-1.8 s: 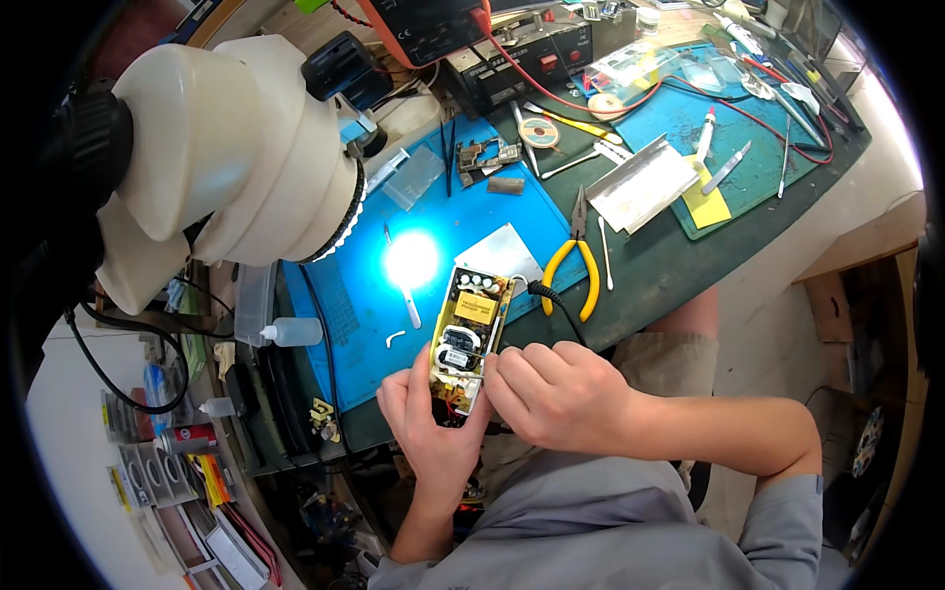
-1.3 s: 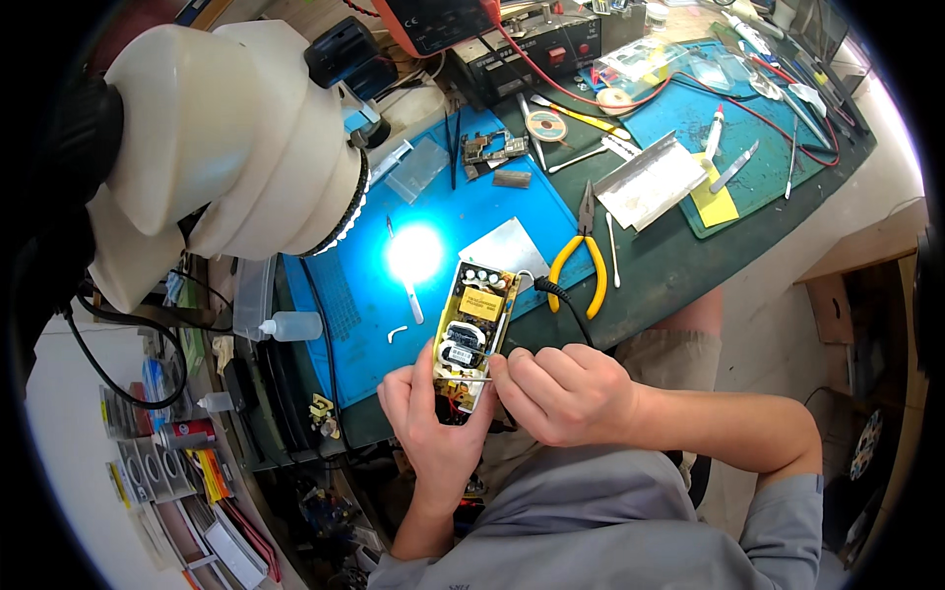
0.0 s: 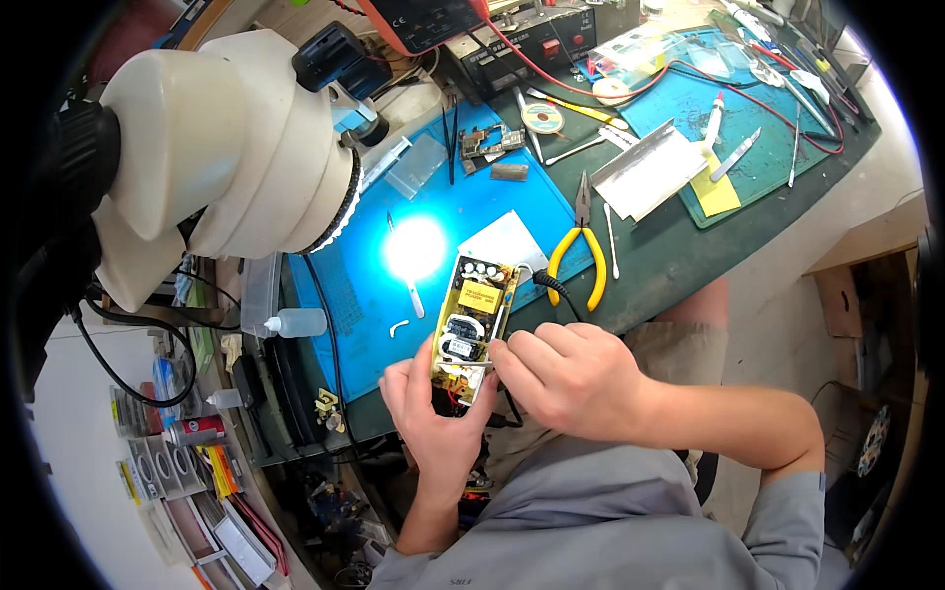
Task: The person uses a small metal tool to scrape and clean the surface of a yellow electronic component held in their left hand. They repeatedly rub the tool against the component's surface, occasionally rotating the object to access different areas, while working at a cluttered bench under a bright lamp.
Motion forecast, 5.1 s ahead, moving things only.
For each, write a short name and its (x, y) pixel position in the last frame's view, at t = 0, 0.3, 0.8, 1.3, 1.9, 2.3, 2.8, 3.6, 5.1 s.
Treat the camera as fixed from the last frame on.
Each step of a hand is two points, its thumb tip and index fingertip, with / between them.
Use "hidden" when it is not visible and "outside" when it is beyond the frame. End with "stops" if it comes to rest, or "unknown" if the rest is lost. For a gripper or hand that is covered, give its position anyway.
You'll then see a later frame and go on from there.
metal tweezers: (486, 361) (490, 368) (490, 367) (487, 366) (491, 358) (491, 364) (471, 405) (485, 374) (489, 369)
right hand: (518, 370)/(505, 351) (521, 372)/(523, 359) (522, 370)/(523, 357) (520, 373)/(519, 362) (517, 374)/(510, 347) (527, 379)/(523, 360) (511, 404)/(488, 382) (520, 378)/(523, 367) (518, 364)/(511, 352)

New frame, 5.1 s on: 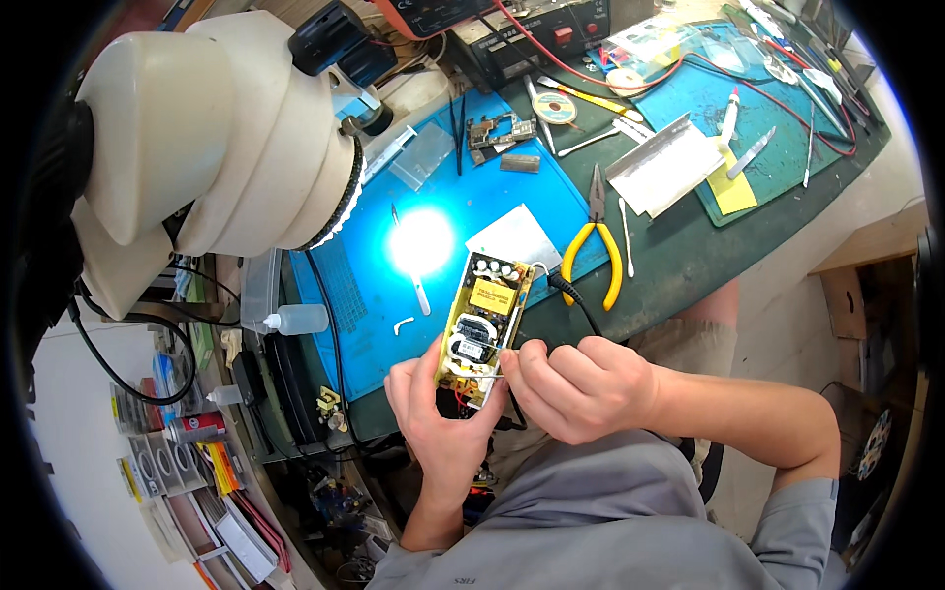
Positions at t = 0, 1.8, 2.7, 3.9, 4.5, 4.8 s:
metal tweezers: (496, 369) (505, 364) (496, 352) (505, 373) (516, 368) (555, 334)
right hand: (527, 364)/(519, 352) (542, 368)/(526, 346) (532, 363)/(508, 333) (546, 385)/(542, 365) (554, 382)/(539, 359) (581, 349)/(579, 330)

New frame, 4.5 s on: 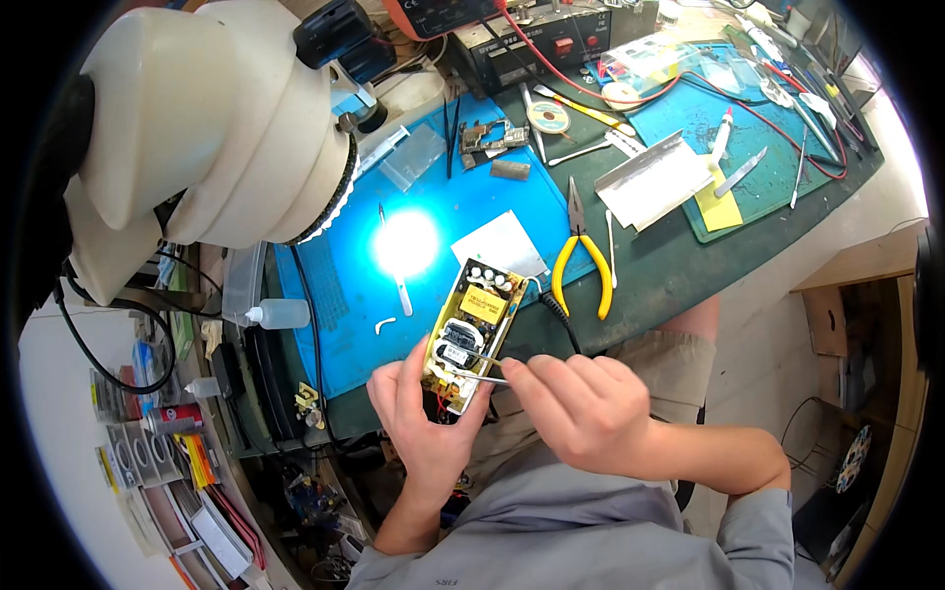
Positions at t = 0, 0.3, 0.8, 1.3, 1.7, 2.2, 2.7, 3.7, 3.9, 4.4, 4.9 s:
metal tweezers: (498, 373) (538, 341) (536, 339) (548, 349) (569, 340) (565, 361) (553, 371) (505, 374) (508, 371) (516, 361) (516, 370)
left hand: (484, 386)/(426, 339) (487, 385)/(427, 336) (488, 386)/(428, 336) (480, 393)/(420, 343) (480, 399)/(418, 350) (485, 402)/(422, 370) (484, 393)/(421, 361) (502, 392)/(416, 348) stops
right hand: (534, 388)/(521, 365) (563, 357)/(562, 339) (559, 355)/(556, 336) (571, 362)/(567, 340) (587, 353)/(583, 328) (583, 367)/(576, 345) (571, 382)/(560, 358) (530, 379)/(530, 378) (525, 379)/(527, 374) (526, 369)/(530, 361) (529, 373)/(533, 370)

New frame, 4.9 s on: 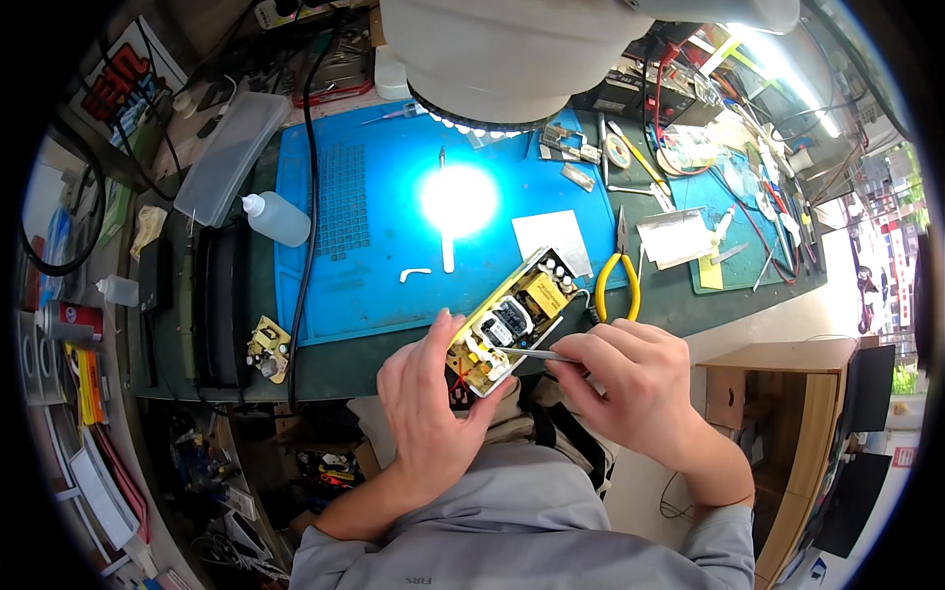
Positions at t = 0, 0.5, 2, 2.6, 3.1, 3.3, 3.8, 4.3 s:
metal tweezers: (549, 355) (539, 358) (533, 360) (525, 363) (535, 359) (531, 357) (523, 361) (532, 343)
right hand: (560, 361)/(571, 358) (550, 369)/(561, 363) (543, 371)/(550, 366) (534, 374)/(541, 364) (550, 372)/(561, 372) (543, 368)/(553, 368) (546, 381)/(542, 356) (543, 359)/(551, 344)

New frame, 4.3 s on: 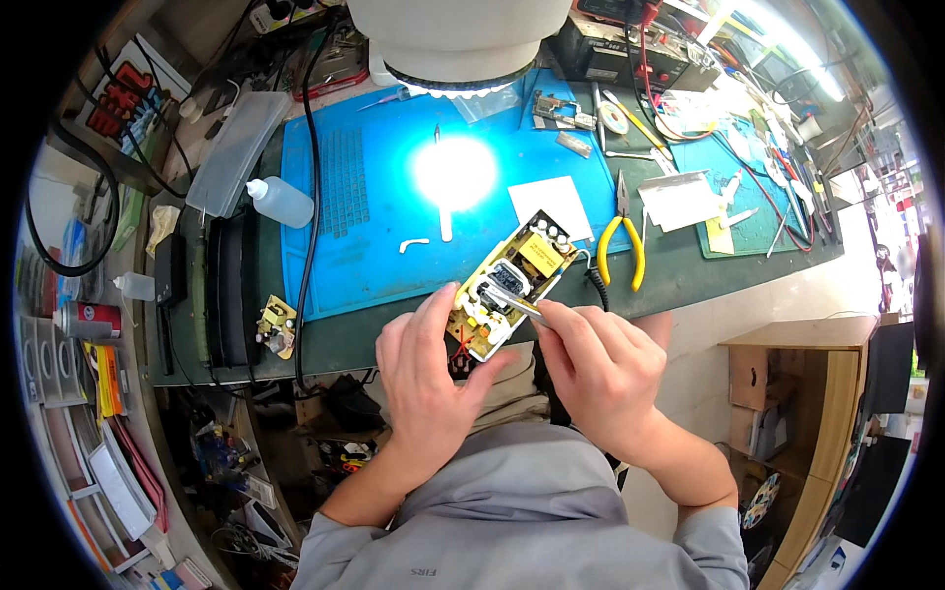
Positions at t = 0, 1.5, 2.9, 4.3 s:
metal tweezers: (532, 308) (532, 311) (537, 335) (537, 335)
left hand: (501, 354)/(454, 291) (396, 283)/(389, 243) (510, 367)/(471, 292) (501, 363)/(473, 294)
right hand: (545, 326)/(550, 308) (550, 326)/(559, 323) (545, 350)/(569, 358) (541, 349)/(551, 341)

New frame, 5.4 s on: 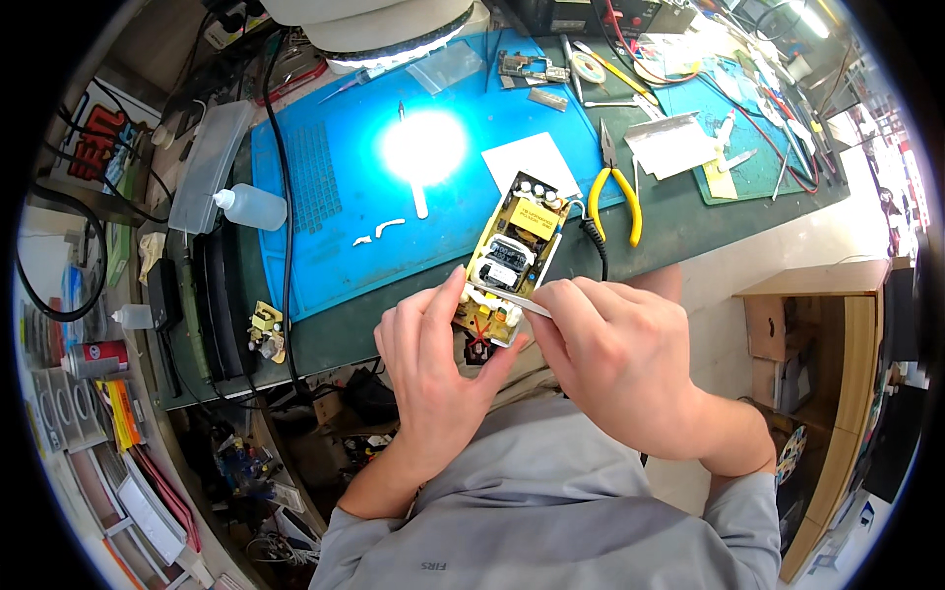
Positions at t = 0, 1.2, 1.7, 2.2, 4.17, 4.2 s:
yellow power supply circuit board: (512, 260) (509, 258) (516, 260) (514, 258) (485, 279) (487, 280)
metal tweezers: (529, 305) (541, 296) (564, 294) (555, 291) stops
left hand: (515, 339)/(458, 268) (488, 319)/(451, 257) (463, 288)/(463, 274) (451, 285)/(446, 269) (457, 301)/(409, 225) (456, 300)/(404, 222)
right hand: (553, 322)/(567, 325) (538, 306)/(548, 299) (555, 300)/(570, 293) (554, 301)/(569, 294) (533, 329)/(527, 261) (536, 321)/(526, 260)

